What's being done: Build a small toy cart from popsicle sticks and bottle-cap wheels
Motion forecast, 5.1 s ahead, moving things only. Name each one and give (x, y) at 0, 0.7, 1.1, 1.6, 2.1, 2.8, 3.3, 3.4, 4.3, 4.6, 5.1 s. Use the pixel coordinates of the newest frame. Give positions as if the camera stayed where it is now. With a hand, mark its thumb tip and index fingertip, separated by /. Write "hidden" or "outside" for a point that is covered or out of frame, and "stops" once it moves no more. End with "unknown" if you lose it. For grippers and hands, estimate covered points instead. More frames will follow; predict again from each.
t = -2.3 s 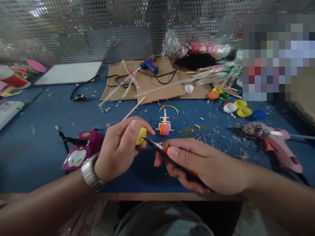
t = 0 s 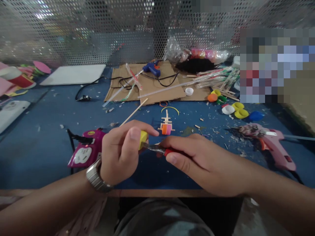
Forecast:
yellow bottle cap: (143, 139) (155, 136) (146, 138) (131, 142) (143, 138) (153, 139) (149, 137) (148, 137) (144, 140) (148, 139) (148, 134)
red and black utility knife: (173, 155) (176, 153) (175, 159) (160, 195) (167, 160) (174, 156) (178, 156) (175, 160) (166, 162) (167, 153) (207, 127)
left hand: (139, 125)/(157, 137) (157, 125)/(162, 141) (150, 121)/(158, 138) (116, 128)/(148, 133) (140, 121)/(156, 135) (164, 125)/(163, 142) (159, 120)/(160, 141) (157, 118)/(159, 140) (137, 126)/(156, 137) (146, 125)/(158, 139) (150, 117)/(159, 133)
right hand: (162, 157)/(165, 163) (181, 152)/(182, 150) (161, 158)/(165, 166) (157, 153)/(142, 187) (161, 153)/(167, 165) (186, 155)/(173, 145) (166, 153)/(174, 160) (162, 153)/(169, 166) (161, 158)/(160, 163) (171, 147)/(174, 146) (197, 127)/(198, 121)

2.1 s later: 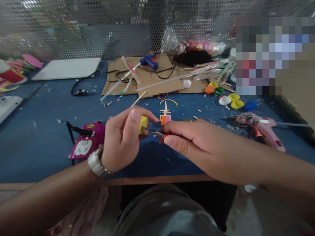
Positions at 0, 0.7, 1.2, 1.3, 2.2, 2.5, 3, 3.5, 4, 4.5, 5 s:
yellow bottle cap: (143, 125) (151, 128) (147, 125) (146, 124) (143, 125) (147, 126) (149, 121) (152, 122) (153, 121) (150, 121) (164, 132)
red and black utility knife: (168, 138) (171, 138) (174, 136) (171, 137) (165, 141) (166, 135) (204, 114) (193, 109) (206, 109) stops
short wooden stick: (164, 132) (164, 132) (164, 132) (164, 132) (164, 132) (164, 132) (164, 132) (164, 132) (160, 134) (162, 117) hidden
left hand: (141, 106)/(156, 123) (163, 113)/(163, 131) (158, 107)/(159, 129) (157, 105)/(158, 128) (138, 110)/(156, 125) (146, 111)/(158, 127) (149, 104)/(159, 121) (152, 100)/(151, 116) (152, 100)/(150, 121) (155, 102)/(152, 119) (170, 117)/(161, 126)
right hand: (161, 138)/(167, 150) (185, 142)/(173, 134) (166, 140)/(173, 147) (163, 139)/(169, 151) (161, 144)/(161, 150) (171, 135)/(173, 134) (195, 117)/(196, 111) (183, 106)/(184, 106) (166, 133)/(166, 135) (168, 115)/(164, 109) (166, 125)/(158, 132)

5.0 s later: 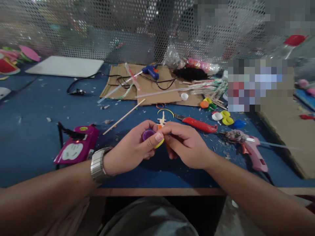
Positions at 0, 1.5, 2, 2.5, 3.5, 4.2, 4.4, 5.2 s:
yellow bottle cap: (159, 142) (163, 148) stops
purple bottle cap: (148, 136) (161, 127) (164, 127) (165, 128) (165, 130) (165, 134) (165, 136) (165, 138)
left hand: (167, 130)/(158, 136) (162, 126)/(164, 123) (167, 129)/(166, 123) (169, 131)/(163, 127) (168, 136)/(164, 130) (169, 145)/(161, 136) (170, 147)/(162, 137) (170, 150)/(161, 138)
right hand: (162, 136)/(154, 142) (168, 134)/(170, 128) (167, 133)/(168, 130) (168, 134)/(170, 134) (165, 129)/(175, 141) (164, 131)/(172, 143) (160, 142)/(174, 145) (162, 138)/(173, 147)

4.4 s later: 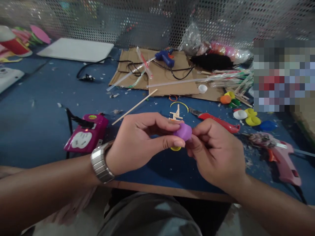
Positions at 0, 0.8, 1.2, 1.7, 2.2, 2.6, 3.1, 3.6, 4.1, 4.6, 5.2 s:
purple bottle cap: (183, 132) (185, 135) (185, 137) (185, 137) (184, 137) (186, 140) (188, 141) (188, 144) (186, 142) (183, 128) (191, 128)
short wooden stick: hidden hidden hidden hidden hidden hidden hidden hidden hidden (198, 142) (210, 138)
left hand: (189, 147)/(180, 134) (190, 151)/(180, 135) (190, 153)/(178, 138) (191, 155)/(175, 140) (191, 156)/(175, 140) (192, 157)/(176, 142) (191, 161)/(175, 145) (192, 166)/(178, 149) (192, 163)/(177, 146) (185, 135)/(191, 111) (189, 138)/(196, 116)
right hand: (177, 140)/(192, 144) (180, 135)/(191, 146) (184, 142)/(191, 147) (182, 142)/(191, 149) (182, 136)/(192, 153) (185, 148)/(189, 151) (183, 136)/(190, 151) (188, 150)/(185, 154) (182, 140)/(196, 158) (184, 139)/(179, 132) (197, 139)/(197, 133)

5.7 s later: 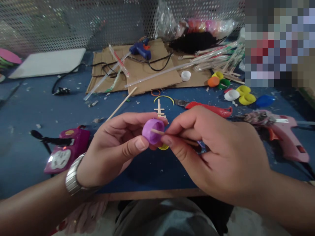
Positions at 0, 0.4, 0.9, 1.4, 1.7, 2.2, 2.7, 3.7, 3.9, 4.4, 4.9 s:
purple bottle cap: (154, 132) (155, 134) (159, 145) (155, 148) (156, 149) (161, 151) (152, 139) (150, 137) (150, 135) (145, 129) (157, 136)
short wooden stick: (175, 138) (177, 139) (153, 144) (157, 144) (159, 145) (158, 145) (150, 133) (159, 132) (152, 134) (145, 138) (159, 145)
left hand: (156, 145)/(159, 119) (163, 158)/(158, 121) (165, 170)/(164, 138) (165, 168)/(161, 142) (166, 173)/(159, 147) (169, 171)/(160, 146) (162, 162)/(158, 127) (159, 141)/(160, 129) (160, 144)/(159, 127) (152, 139)/(155, 113) (164, 153)/(155, 119)
right hand: (166, 137)/(167, 138) (165, 136)/(171, 142) (172, 145)/(167, 155) (147, 151)/(166, 164) (166, 151)/(161, 155) (153, 153)/(167, 159) (153, 143)/(160, 159) (162, 133)/(164, 138) (167, 130)/(169, 137) (166, 121)/(174, 131) (164, 135)/(150, 128)

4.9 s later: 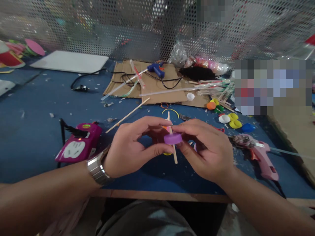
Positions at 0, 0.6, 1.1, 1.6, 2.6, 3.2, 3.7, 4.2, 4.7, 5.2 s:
purple bottle cap: (173, 138) (175, 145) (176, 151) (171, 139) (169, 137) (168, 133) (170, 134) (175, 141) (173, 139) (171, 134)
short wooden stick: (174, 146) (173, 155) (172, 162) (171, 145) (170, 140) (174, 135) (175, 135) (172, 142) (170, 141) (173, 134)
left hand: (176, 153)/(175, 125) (176, 158)/(183, 139) (175, 157)/(179, 146) (170, 146)/(171, 140) (168, 143)/(167, 138) (168, 131)/(169, 125) (170, 134)/(165, 138) (174, 144)/(175, 136) (172, 144)/(174, 136) (170, 135)/(176, 130)
right hand: (177, 139)/(169, 131) (178, 149)/(174, 139) (176, 154)/(175, 142) (165, 156)/(172, 132) (166, 153)/(168, 132) (176, 138)/(173, 132) (177, 136)/(174, 134) (179, 139)/(174, 140) (172, 139)/(173, 136) (173, 137)/(175, 133)

